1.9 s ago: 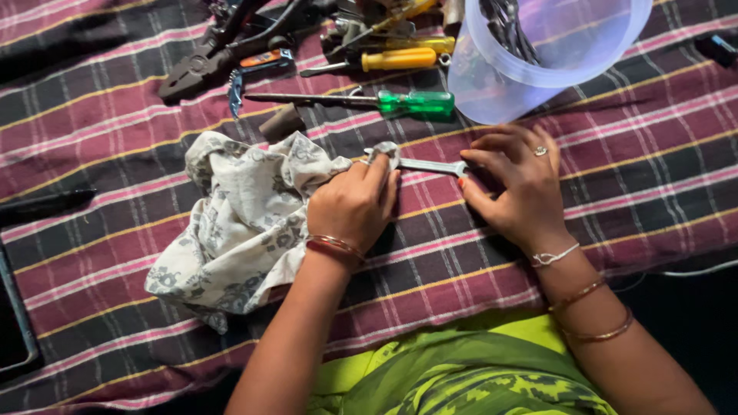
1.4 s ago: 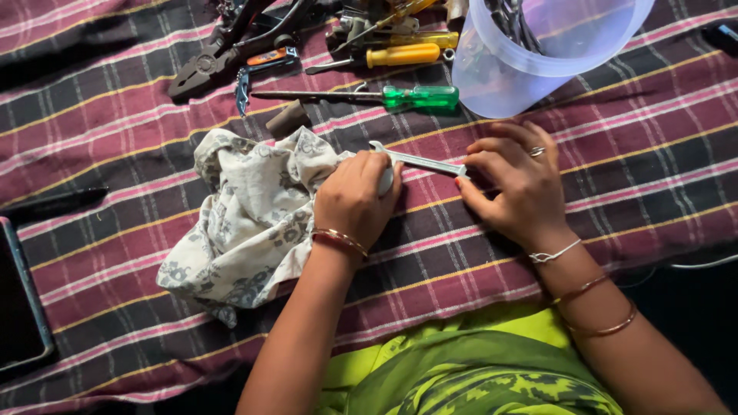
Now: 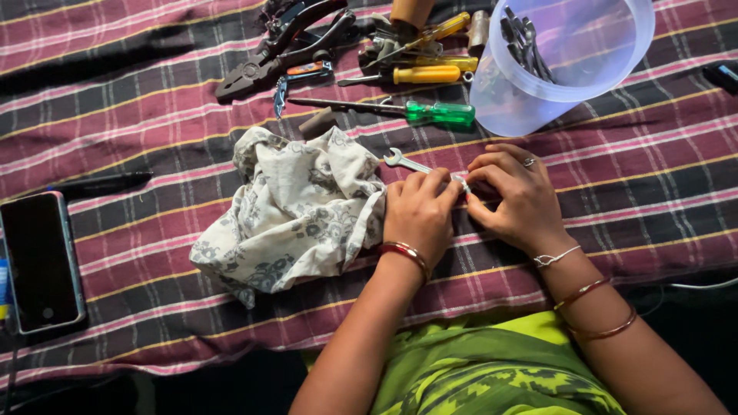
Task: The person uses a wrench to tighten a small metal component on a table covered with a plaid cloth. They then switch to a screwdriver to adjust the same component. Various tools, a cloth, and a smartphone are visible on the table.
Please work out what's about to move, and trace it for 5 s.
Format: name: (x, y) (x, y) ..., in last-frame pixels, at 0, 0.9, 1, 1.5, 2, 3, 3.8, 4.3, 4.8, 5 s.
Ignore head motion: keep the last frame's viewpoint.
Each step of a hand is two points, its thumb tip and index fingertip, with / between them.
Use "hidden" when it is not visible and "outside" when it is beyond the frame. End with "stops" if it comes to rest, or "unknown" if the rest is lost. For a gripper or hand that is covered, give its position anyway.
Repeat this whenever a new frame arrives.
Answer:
white cloth with grey floral print: (294, 211) (280, 211) (281, 208) (279, 208) (280, 207) (281, 214) (288, 213) (296, 213) stops
left hand: (449, 204)/(459, 183) (399, 182)/(401, 157) (398, 185)/(402, 158) (401, 183)/(407, 159) (402, 185)/(412, 162) (431, 205)/(441, 181) (433, 196)/(421, 170) (465, 213)/(459, 187) (463, 214)/(464, 198) (459, 211)/(462, 188)

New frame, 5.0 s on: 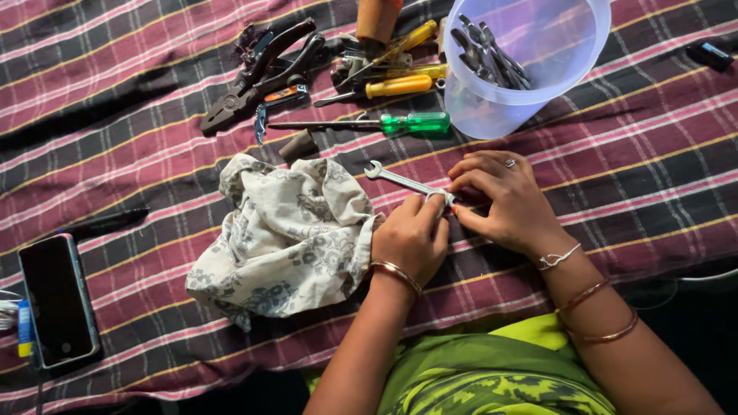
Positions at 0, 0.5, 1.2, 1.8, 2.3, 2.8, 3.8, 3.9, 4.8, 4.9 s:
white cloth with grey floral print: (288, 236) (286, 235) (275, 232) (267, 230) (269, 228) (269, 229) (278, 227) (280, 227) (274, 228) (270, 228)
left hand: (445, 219)/(445, 196) (447, 217)/(448, 196) (406, 196)/(403, 184) (379, 180)/(369, 154) (381, 178)/(374, 151) (387, 182)/(384, 156) (423, 198)/(423, 181) (429, 201)/(429, 185) (396, 182)/(396, 167) (388, 178)/(385, 163)
right hand: (455, 210)/(458, 190) (455, 209)/(458, 193) (452, 207)/(455, 195) (447, 208)/(452, 190) (449, 200)/(455, 191) (449, 200)/(455, 190) (449, 194)/(455, 182) stops

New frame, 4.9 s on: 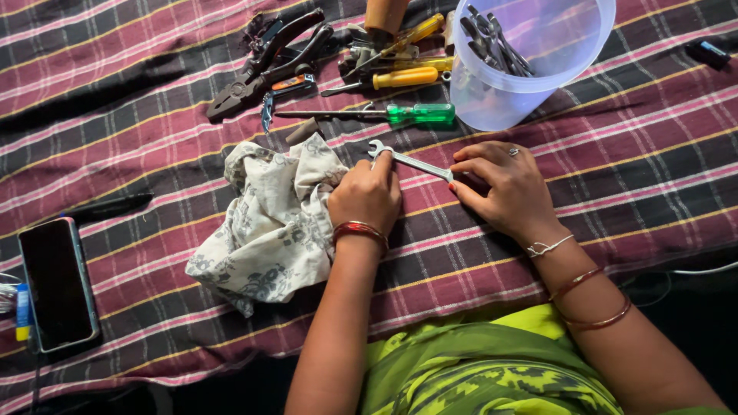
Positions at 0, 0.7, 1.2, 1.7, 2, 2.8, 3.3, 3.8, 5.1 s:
white cloth with grey floral print: (271, 219) (283, 216) (287, 218) (275, 220) (275, 219) (281, 219) (282, 217) (278, 219) (288, 218)
left hand: (392, 170)/(389, 154) (418, 182)/(414, 172) (445, 195)/(447, 178) (396, 171)/(392, 150) (403, 178)/(399, 157) (442, 197)/(451, 170) (436, 193)/(439, 171) (427, 190)/(435, 168) (443, 198)/(454, 174)

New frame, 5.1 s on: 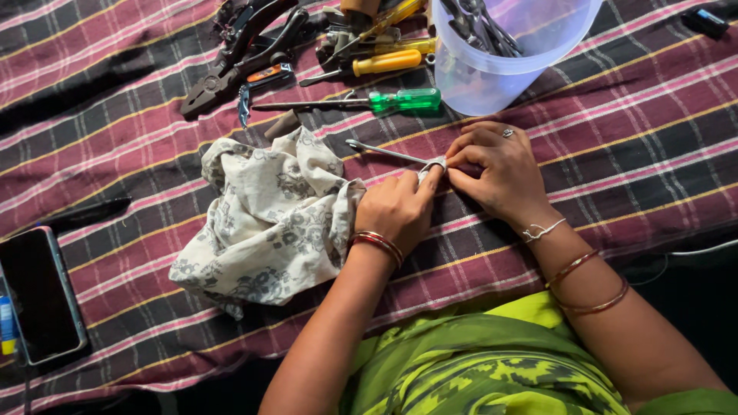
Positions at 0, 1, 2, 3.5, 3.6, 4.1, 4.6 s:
small silver open-ended wrench: (398, 154) (393, 153) (389, 150) (399, 143) (399, 143) (398, 133) (398, 135)
white cloth with grey floral print: (271, 216) (258, 215) (249, 219) (263, 215) stops
left hand: (427, 190)/(437, 165) (392, 175)/(398, 155) (354, 165)/(344, 141) (422, 180)/(422, 150) (418, 179)/(416, 146) (420, 182)/(427, 150) (423, 179)/(441, 154)
right hand: (448, 170)/(453, 168) (434, 172)/(446, 166) (434, 170)/(447, 168) (449, 159)/(448, 144) stops

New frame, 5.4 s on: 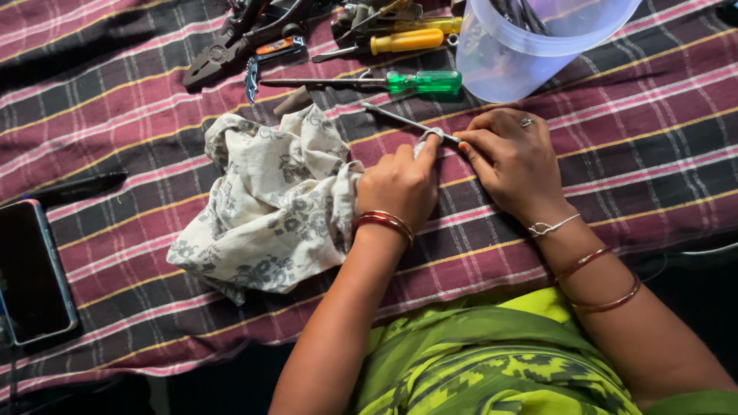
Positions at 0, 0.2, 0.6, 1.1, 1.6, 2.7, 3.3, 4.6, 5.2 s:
small silver open-ended wrench: (411, 122) (412, 125) (411, 124) (410, 125) (408, 131) (406, 130) (410, 132) stops
left hand: (427, 164)/(434, 137) (410, 157)/(414, 129) (383, 145)/(382, 116) (410, 155)/(417, 131) (436, 175)/(451, 151) (431, 164)/(441, 144) (386, 147)/(383, 118) (394, 151)/(391, 115) (441, 182)/(446, 163)
right hand: (460, 149)/(459, 140) (460, 148)/(459, 140) (459, 147)/(459, 139) (458, 149)/(459, 142) (459, 155)/(457, 145) (452, 158)/(455, 147) (454, 156)/(460, 153) (457, 158)/(462, 156) (457, 159)/(467, 156)

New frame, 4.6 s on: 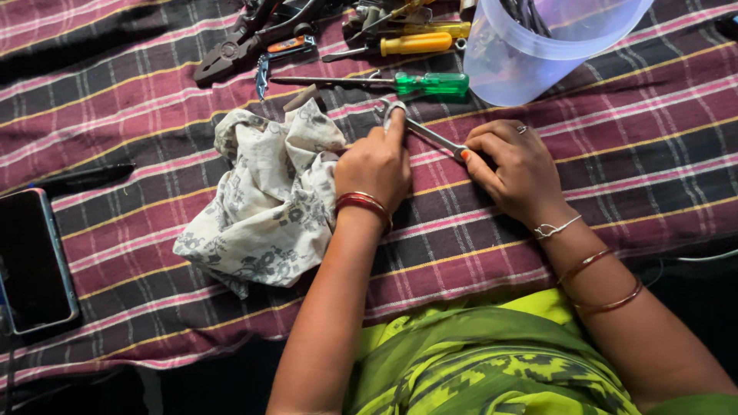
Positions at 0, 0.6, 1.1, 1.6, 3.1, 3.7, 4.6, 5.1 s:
small silver open-ended wrench: (424, 131) (424, 129) (426, 128) (433, 136) (438, 135) (449, 145) (442, 146) (442, 146)
left hand: (401, 146)/(399, 110) (448, 177)/(454, 158) (419, 152)/(412, 119) (426, 145)/(423, 117) (410, 128)/(393, 98) (428, 147)/(424, 134) (426, 152)/(417, 147) (418, 150)/(403, 127)

